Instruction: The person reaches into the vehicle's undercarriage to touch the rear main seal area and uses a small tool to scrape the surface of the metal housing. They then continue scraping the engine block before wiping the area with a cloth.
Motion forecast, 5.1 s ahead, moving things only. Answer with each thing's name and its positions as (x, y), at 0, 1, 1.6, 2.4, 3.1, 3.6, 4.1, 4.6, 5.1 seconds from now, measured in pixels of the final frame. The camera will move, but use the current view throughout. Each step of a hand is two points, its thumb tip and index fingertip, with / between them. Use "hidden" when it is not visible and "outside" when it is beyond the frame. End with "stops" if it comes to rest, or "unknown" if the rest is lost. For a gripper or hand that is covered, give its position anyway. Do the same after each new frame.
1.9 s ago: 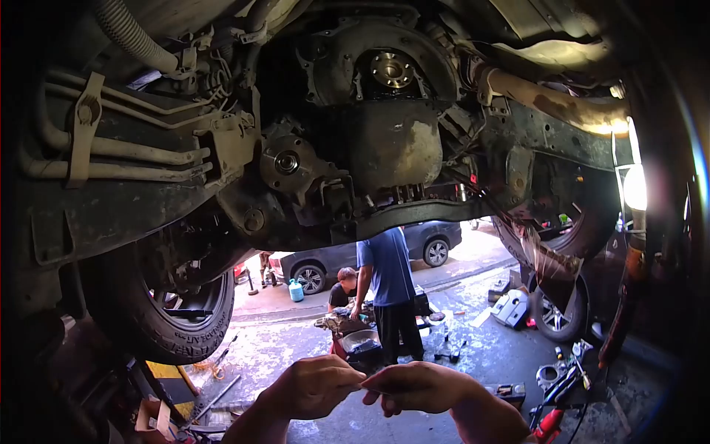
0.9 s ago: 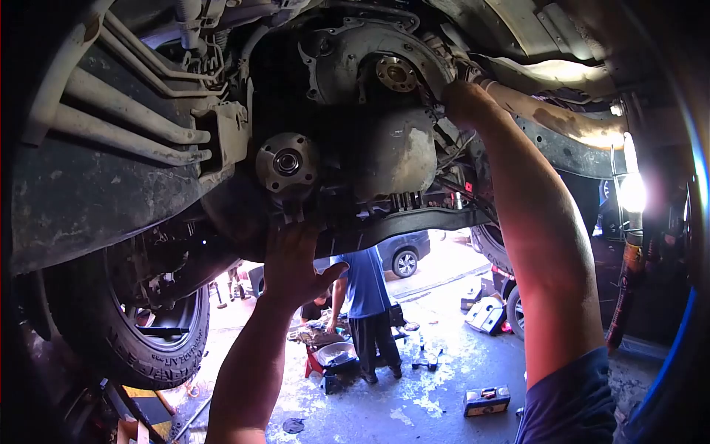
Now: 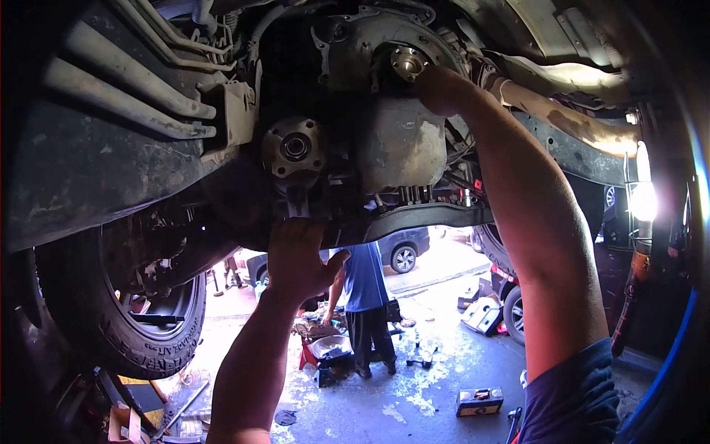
small gray cloth: hidden hidden hidden (433, 84) (446, 91) (455, 96) (458, 101) stops
left hand: (341, 256)/(322, 222) (342, 257)/(324, 226) (341, 256)/(322, 226) (339, 258)/(322, 222) (339, 257)/(322, 222) (339, 258)/(322, 223) (339, 257)/(322, 221) (401, 179)/(394, 152) (437, 118)/(434, 101)
right hand: (431, 98)/(434, 100) (415, 90)/(410, 92) (411, 86)/(411, 88) (450, 87)/(441, 88) (462, 90)/(454, 86) (469, 94)/(462, 90) (477, 97)/(470, 94) (484, 96)/(472, 90) (492, 93)/(479, 88)

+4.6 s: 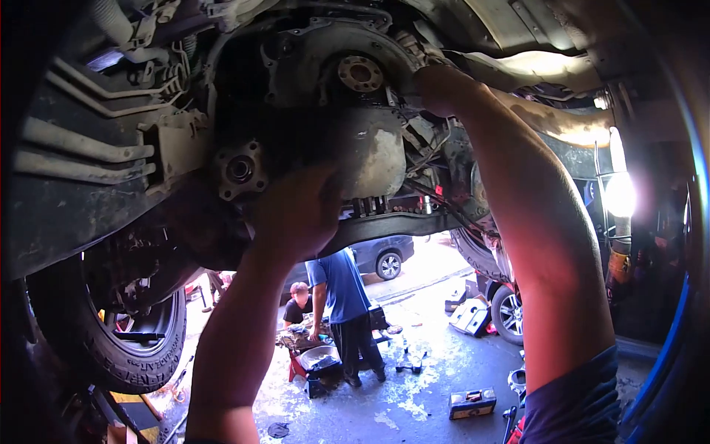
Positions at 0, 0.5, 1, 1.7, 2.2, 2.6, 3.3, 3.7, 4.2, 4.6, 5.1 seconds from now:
small gray cloth: (412, 100) (411, 102) (409, 101) (399, 98) (396, 100) (404, 110) (398, 103) stops
left hand: (338, 195)/(330, 168) (386, 126)/(385, 109) (384, 121)/(384, 119) (385, 121)/(385, 120) (387, 120)/(383, 121) (381, 122)/(375, 126) (385, 117)/(380, 122) (384, 116)/(380, 119) (389, 113)/(388, 117) (397, 108)/(387, 112) (393, 104)/(387, 113)
right hand: (435, 98)/(423, 93) (443, 94)/(431, 90) (444, 93)/(428, 88) (421, 92)/(411, 85) (414, 91)/(402, 88) (414, 96)/(409, 96) (412, 95)/(401, 94) (412, 98)/(398, 94) (404, 101)/(404, 96) (409, 98)/(406, 93) (410, 99)/(407, 96)

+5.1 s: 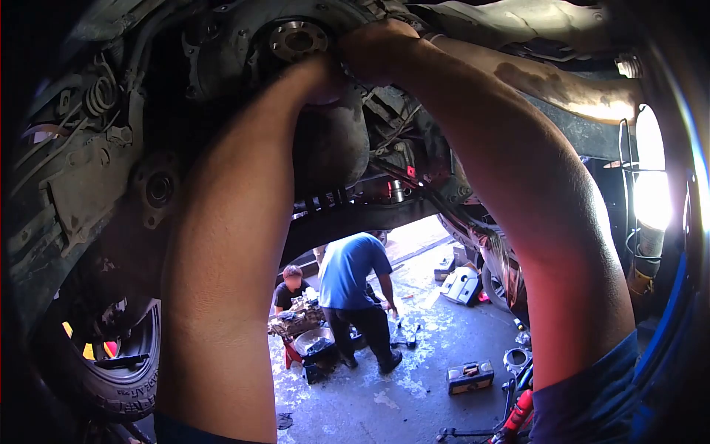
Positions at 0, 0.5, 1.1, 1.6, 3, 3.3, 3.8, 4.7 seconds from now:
small metal scraper tool: hidden hidden hidden hidden hidden (463, 37) (463, 40) (431, 35)
small gray cloth: (346, 71) hidden hidden hidden (372, 67) (372, 65) (371, 65) (338, 59)
left hand: (344, 73)/(339, 85) (342, 72)/(340, 80) (339, 81)/(337, 91) (340, 79)/(332, 90) (323, 83)/(326, 88) (334, 77)/(335, 76) (334, 77)/(329, 82) (318, 179)/(310, 168)
right hand: (365, 63)/(361, 60) (367, 68)/(364, 64) (357, 65)/(357, 63) (358, 65)/(358, 64) (403, 54)/(393, 52) (407, 54)/(396, 52) (401, 53)/(383, 47) (362, 58)/(352, 56)

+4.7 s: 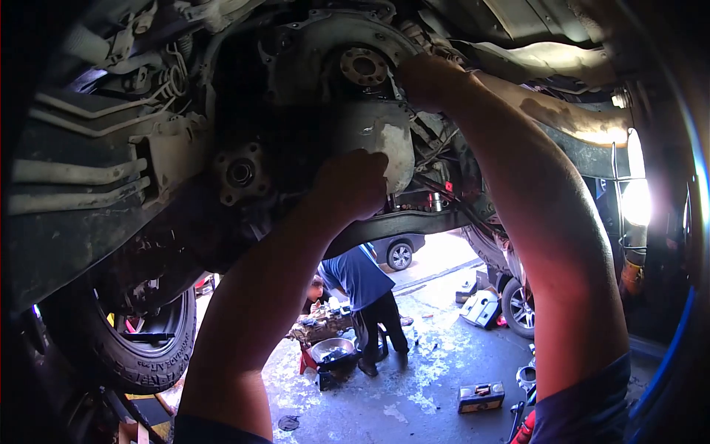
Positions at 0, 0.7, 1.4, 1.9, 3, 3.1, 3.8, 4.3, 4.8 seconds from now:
small metal scraper tool: (472, 73) hidden hidden hidden hidden hidden (355, 153) (412, 360) outside
small gray cloth: (398, 87) (317, 88) (325, 86) (330, 84) (318, 86) (320, 86) (287, 141) (292, 148) hidden
left hand: (379, 183)/(372, 173) (312, 207)/(305, 203) (274, 151)/(265, 132) (280, 165)/(266, 140) (276, 168)/(264, 149) (277, 164)/(265, 142) (277, 149)/(280, 140) (281, 151)/(277, 143) (272, 155)/(263, 132)
right hand: (418, 88)/(409, 86) (352, 94)/(345, 90) (403, 94)/(396, 84) (366, 91)/(353, 87) (347, 90)/(342, 91) (346, 91)/(342, 92) (286, 145)/(291, 149) (286, 134)/(285, 135) (391, 324)/(387, 319)

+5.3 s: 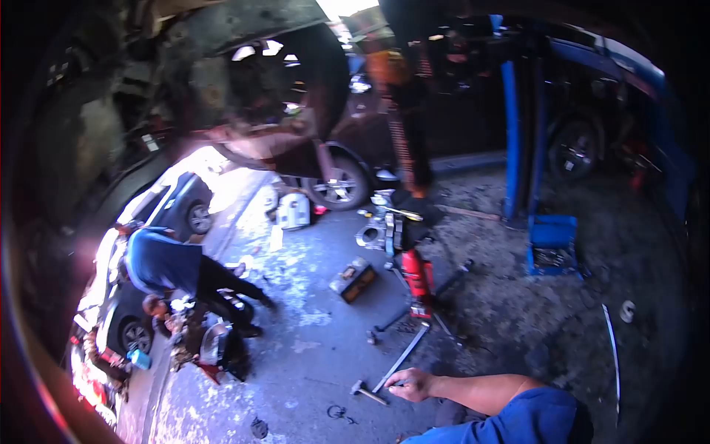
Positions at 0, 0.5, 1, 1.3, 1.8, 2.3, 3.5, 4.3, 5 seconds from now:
small metal scraper tool: (397, 384) (440, 383) (457, 370) (423, 377) (139, 275) hidden hidden hidden hidden
right hand: (390, 391)/(386, 387) (437, 389)/(431, 386) (456, 376)/(449, 372) (409, 393)/(405, 390) (149, 279)/(140, 274) unknown

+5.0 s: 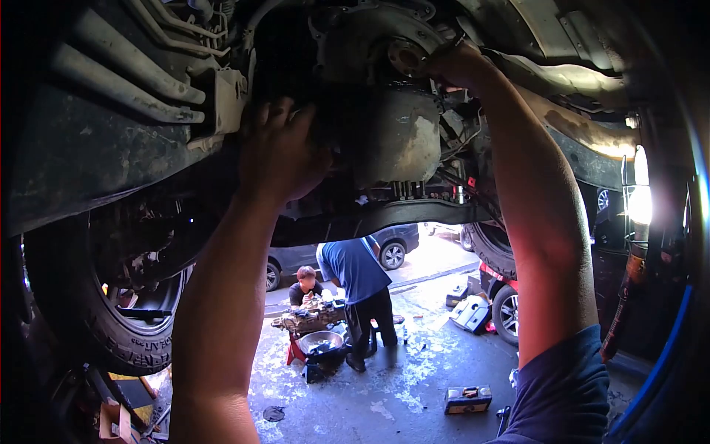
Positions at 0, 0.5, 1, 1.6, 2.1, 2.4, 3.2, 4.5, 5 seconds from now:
small metal scraper tool: (446, 49) (470, 70) (467, 54) (470, 51) (480, 64) (484, 65) (466, 68) hidden hidden
left hand: (318, 144)/(306, 103) (317, 147)/(307, 103) (316, 142)/(308, 102) (435, 109)/(431, 98) (440, 112)/(437, 95) (439, 106)/(430, 91) (440, 102)/(432, 95) (432, 94)/(423, 87) (428, 93)/(425, 92)
right hand: (424, 70)/(430, 72) (452, 89)/(454, 94) (450, 76)/(451, 77) (460, 81)/(448, 70) (456, 74)/(456, 80) (456, 71)/(455, 74) (441, 75)/(440, 82) (444, 74)/(442, 78) (441, 75)/(434, 79)

